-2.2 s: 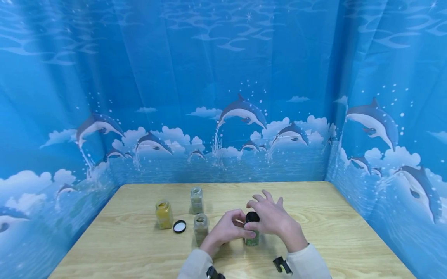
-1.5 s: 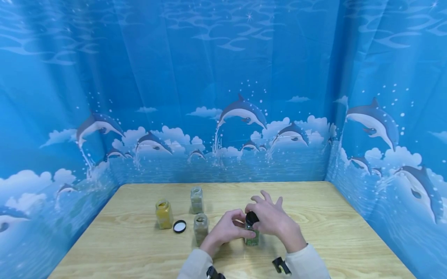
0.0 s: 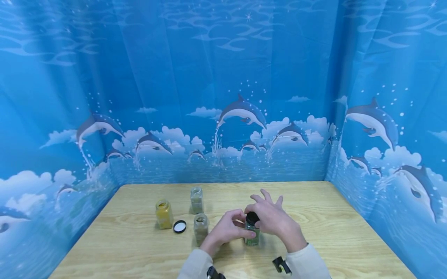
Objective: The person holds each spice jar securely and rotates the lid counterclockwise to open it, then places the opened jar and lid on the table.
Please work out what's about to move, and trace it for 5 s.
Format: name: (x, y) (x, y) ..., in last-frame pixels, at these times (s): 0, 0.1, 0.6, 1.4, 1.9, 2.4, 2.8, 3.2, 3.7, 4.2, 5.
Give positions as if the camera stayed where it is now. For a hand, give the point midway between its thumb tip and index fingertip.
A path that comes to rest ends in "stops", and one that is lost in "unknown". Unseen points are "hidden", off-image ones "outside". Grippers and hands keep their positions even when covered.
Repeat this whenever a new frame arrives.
glass jar of green herbs: (252, 233) (252, 233) (252, 231) (253, 222) (252, 219) stops
black jar lid with white liner: (252, 218) (252, 218) (255, 213) (269, 208) (271, 213) (269, 219) (270, 221) (272, 223) stops
left hand: (252, 230) (252, 230) (252, 229) (254, 219) (254, 214) stops
right hand: (252, 221) (252, 221) (253, 216) (265, 211) (268, 215) (268, 221) (269, 223) (273, 227) stops

